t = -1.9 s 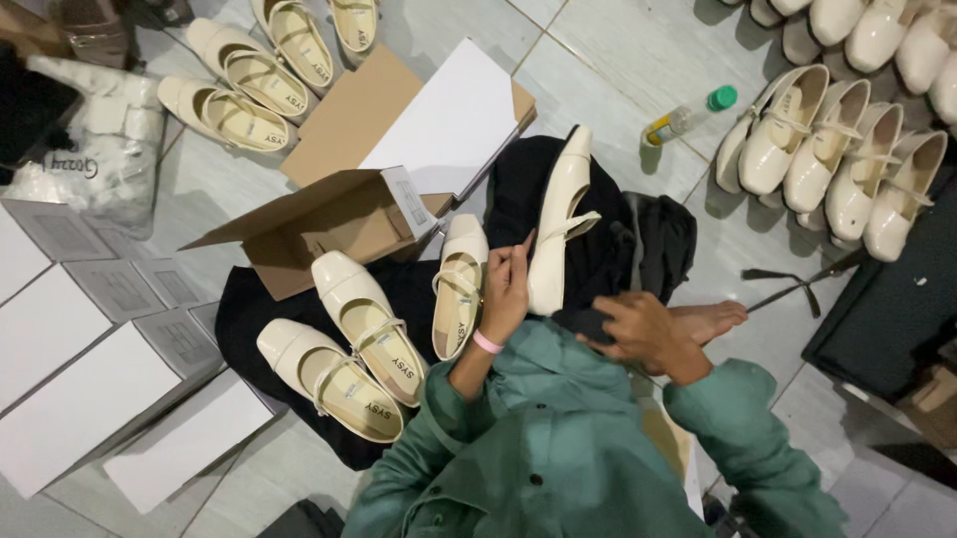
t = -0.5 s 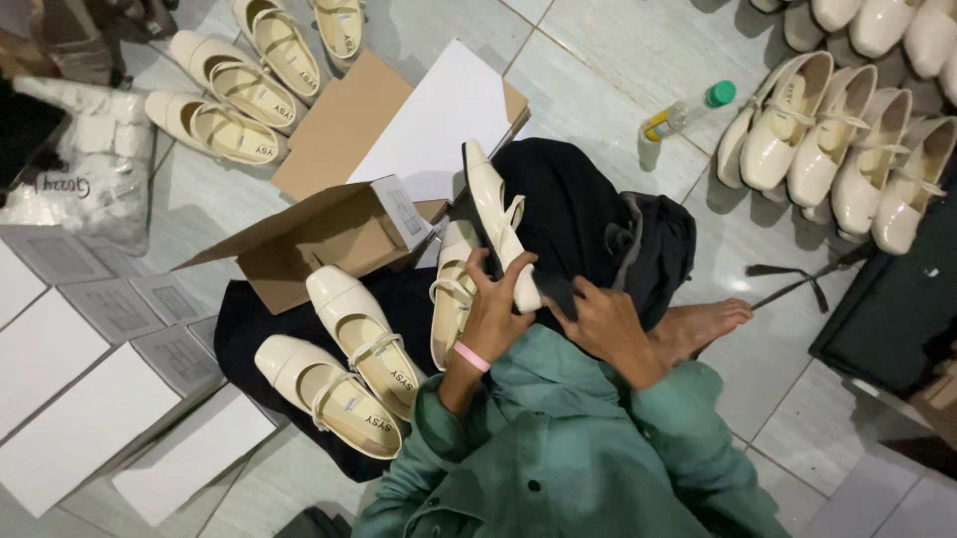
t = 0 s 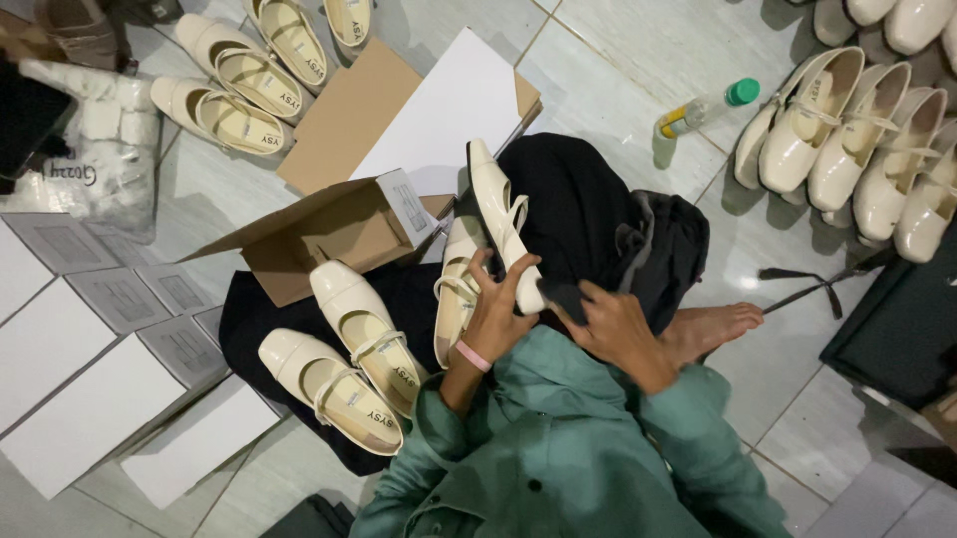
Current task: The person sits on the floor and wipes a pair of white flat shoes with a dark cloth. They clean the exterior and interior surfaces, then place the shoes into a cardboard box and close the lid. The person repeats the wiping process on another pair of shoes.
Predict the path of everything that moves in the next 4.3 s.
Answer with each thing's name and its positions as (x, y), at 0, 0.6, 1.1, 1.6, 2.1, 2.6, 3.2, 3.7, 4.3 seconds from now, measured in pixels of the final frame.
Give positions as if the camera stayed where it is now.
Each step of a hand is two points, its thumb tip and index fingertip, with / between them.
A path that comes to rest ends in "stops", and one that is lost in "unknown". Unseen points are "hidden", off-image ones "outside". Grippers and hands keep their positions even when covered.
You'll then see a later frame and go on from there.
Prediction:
cream Mary Jane flat shoe: (504, 224) (502, 220) (494, 226) (495, 226) (509, 292) (493, 304) (508, 308) (514, 306) (514, 303)
dark wiping cloth: (643, 269) (642, 264) (633, 266) (640, 272) (605, 287) (595, 278) (593, 285) (601, 271) (608, 264)
left hand: (531, 313)/(534, 255) (531, 310)/(532, 254) (531, 307)/(525, 254) (520, 308)/(501, 243) (485, 353)/(466, 294) (468, 244)/(467, 205) (499, 253)/(491, 224) (457, 257)/(523, 225) (450, 251)/(529, 229)
right hand: (557, 310)/(569, 300) (557, 313)/(569, 298) (547, 309)/(569, 299) (545, 318)/(574, 314) (537, 373)/(559, 306) (541, 295)/(546, 270) (521, 314)/(525, 271) (542, 269)/(540, 253) (567, 296)/(574, 278)

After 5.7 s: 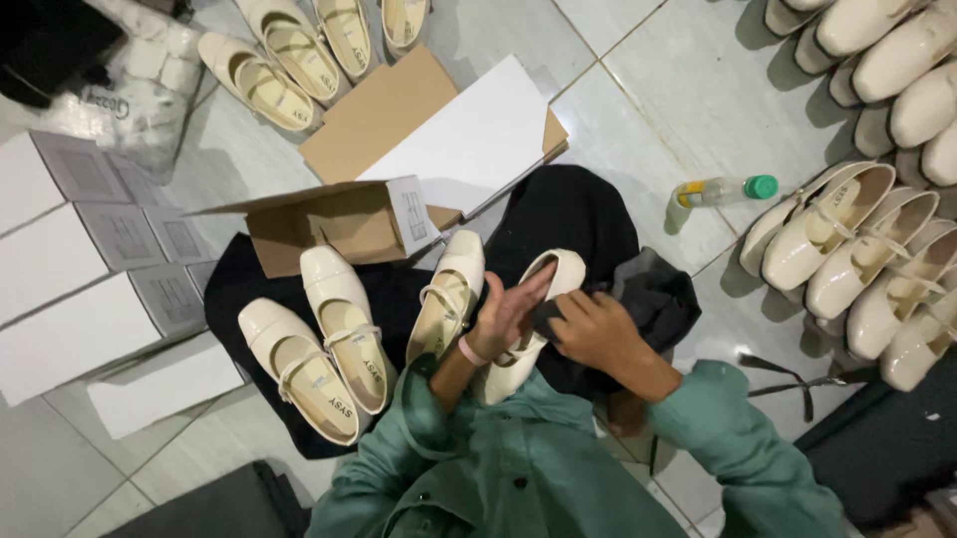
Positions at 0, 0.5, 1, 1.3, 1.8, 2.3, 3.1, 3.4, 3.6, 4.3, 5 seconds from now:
cream Mary Jane flat shoe: (529, 326) (523, 324) (531, 326) (528, 328) (547, 306) (541, 303) (508, 284) (505, 296) (506, 294) (499, 283) (495, 284)
dark wiping cloth: (636, 303) (641, 300) (645, 305) (653, 301) (654, 299) (637, 336) (613, 332) (616, 332) (610, 335) (599, 332) (606, 324)
left hand: (486, 273)/(558, 265) (467, 265)/(549, 261) (489, 273)/(556, 267) (485, 269)/(555, 259) (489, 311)/(540, 256) (479, 310)/(531, 315) (494, 342)/(522, 298) (483, 322)/(495, 292) (502, 329)/(492, 288) (498, 333)/(494, 281) (497, 328)/(509, 291)
right hand: (559, 330)/(566, 321) (570, 312)/(583, 297) (589, 365)/(590, 347) (573, 282)/(595, 268) (625, 311)/(618, 316) (579, 353)/(609, 341) (532, 372)/(551, 368) (535, 400)/(556, 396) (529, 389)/(554, 382) (507, 380)/(550, 379) (495, 329)/(538, 326)

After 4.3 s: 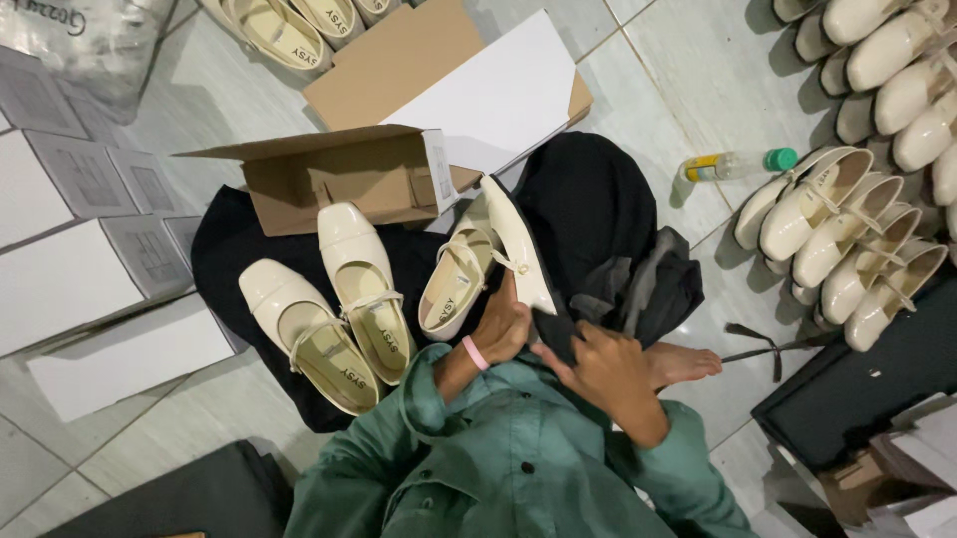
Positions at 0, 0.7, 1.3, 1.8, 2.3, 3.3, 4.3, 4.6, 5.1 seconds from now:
cream Mary Jane flat shoe: (519, 254) (513, 255) (515, 264) (489, 273) (560, 308) (560, 244) (559, 260) stops
dark wiping cloth: (631, 302) (639, 295) (648, 299) (687, 302) (667, 269) (678, 271) (664, 268) stops
left hand: (523, 303)/(512, 252) (521, 299)/(523, 263) (524, 297)/(528, 271) (535, 342)/(498, 279) (543, 383)/(551, 328) (591, 348)/(598, 305) (528, 353)/(539, 321) (424, 344)/(408, 321) (405, 338)/(375, 283)
right hand: (538, 350)/(578, 349) (525, 299)/(566, 297) (544, 329)/(578, 326) (737, 296)/(755, 280) (674, 253)/(689, 243) (688, 267)/(712, 253) (665, 254)/(689, 235) (674, 252)/(697, 233) (638, 244)/(649, 229)

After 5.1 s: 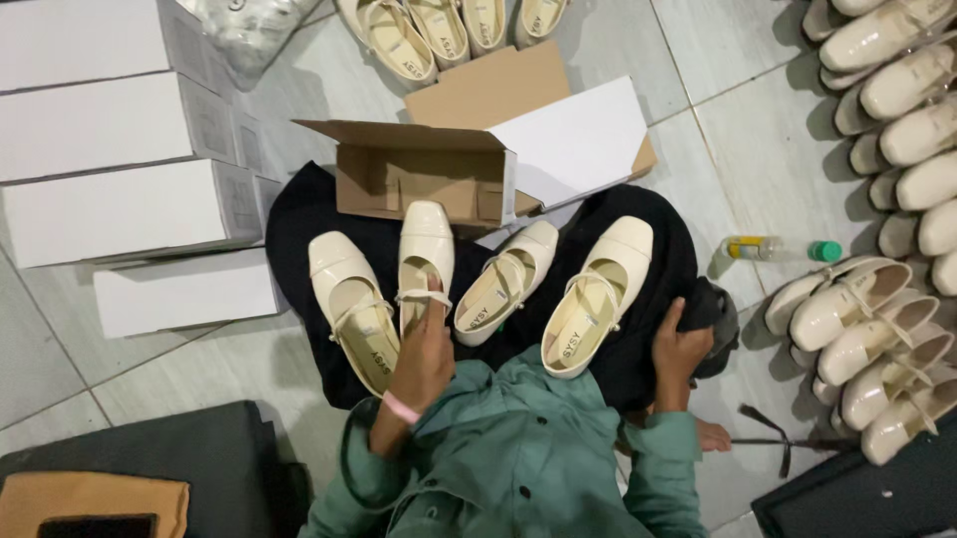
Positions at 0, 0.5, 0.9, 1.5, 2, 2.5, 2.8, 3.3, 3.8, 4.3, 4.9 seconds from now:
cream Mary Jane flat shoe: (598, 296) (598, 296) (598, 296) (610, 271) (617, 313) (628, 326) (643, 339) (656, 340) stops
cream Mary Jane flat shoe: (426, 276) (537, 265) (555, 258) (565, 223) (578, 267) (587, 279) (579, 280) (579, 267) (586, 262) (582, 265) (573, 266)
dark wiping cloth: (703, 326) (703, 319) (707, 327) (711, 325) (742, 332) (745, 317) (748, 313) (758, 297) (763, 325) (773, 328) (707, 368)
clear bottle with green cap: (781, 250) (781, 250) (781, 250) (781, 250) (781, 250) (777, 263) (783, 266) (779, 255) (880, 299) (822, 287) (808, 269)
left hand: (444, 333)/(431, 274) (546, 329)/(546, 265) (558, 317)/(573, 260) (557, 299)/(576, 246) (586, 371)/(583, 292) (605, 425)/(594, 320) (598, 417)/(625, 333) (626, 387)/(633, 319) (608, 371)/(631, 317) (606, 376)/(609, 322) (607, 380)/(600, 331)
right hand: (679, 298)/(691, 287) (679, 295)/(688, 292) (680, 301)/(692, 297) (700, 332)/(707, 327) (770, 310)/(812, 310) (783, 265)/(842, 285) (777, 261)/(806, 272) (773, 254)/(802, 262) (851, 323)/(882, 314) (852, 294)/(847, 311) (673, 377)/(684, 370)

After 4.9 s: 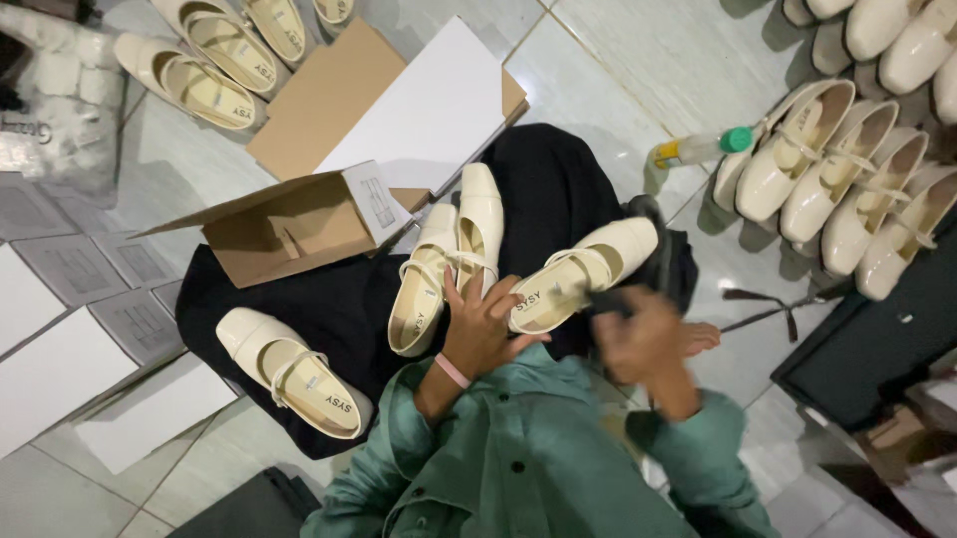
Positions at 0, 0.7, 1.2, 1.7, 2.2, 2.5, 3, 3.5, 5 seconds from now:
dark wiping cloth: (646, 281) (629, 297) (623, 294) (618, 289) (618, 296) (620, 299) (617, 295) (618, 295) (622, 286)
right hand: (615, 304)/(626, 291) (529, 330)/(551, 327) (538, 317)/(562, 315) (562, 311)/(581, 306) (568, 327)/(579, 314) (573, 335)/(591, 326) (576, 332)/(588, 314) (576, 338)/(590, 322) (568, 316)/(587, 309)

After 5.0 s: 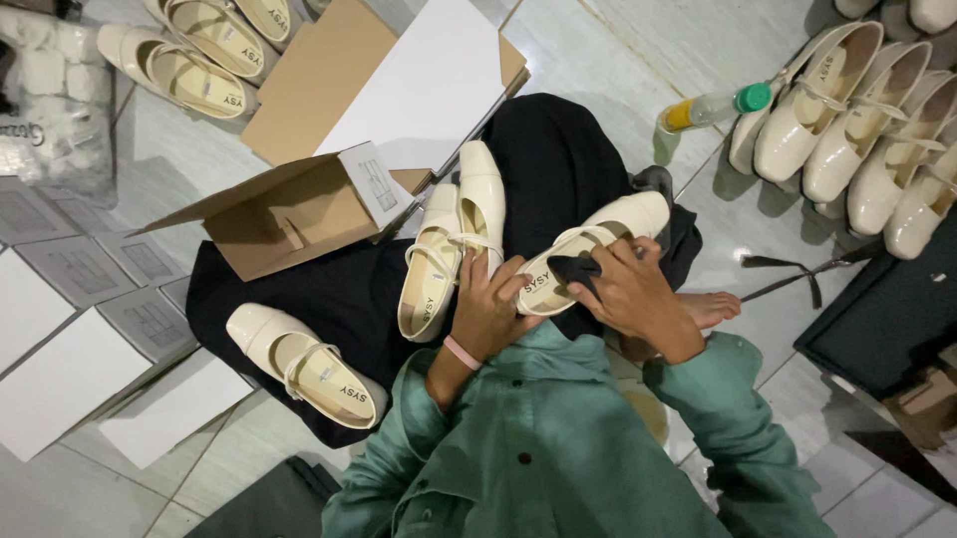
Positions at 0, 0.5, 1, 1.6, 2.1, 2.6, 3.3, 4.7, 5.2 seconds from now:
cream Mary Jane flat shoe: (592, 253) (594, 254) (599, 258) (598, 258) (550, 235) (553, 237) (610, 240) (606, 265) (624, 260)
cream Mary Jane flat shoe: (480, 217) (480, 215) (480, 217) (483, 213) (461, 216) (490, 218) (540, 238) (535, 249) (550, 249)
dark wiping cloth: (628, 260) (630, 262) (624, 280) (636, 272) (662, 228) (678, 200) (678, 200) (682, 238) (662, 282)
left hand: (545, 313)/(528, 277) (541, 316)/(531, 278) (544, 317)/(530, 278) (553, 309)/(527, 272) (546, 312)/(498, 284) (540, 321)/(501, 299) (575, 337)/(557, 276) (588, 357)/(582, 308) (643, 332)/(647, 293)
right hand: (574, 293)/(592, 286) (574, 306)/(598, 293) (562, 334)/(567, 303) (594, 311)/(597, 288) (692, 264)/(714, 252) (694, 246)/(706, 248) (621, 284)/(636, 242) (713, 296)/(726, 269) (681, 326)/(693, 312)

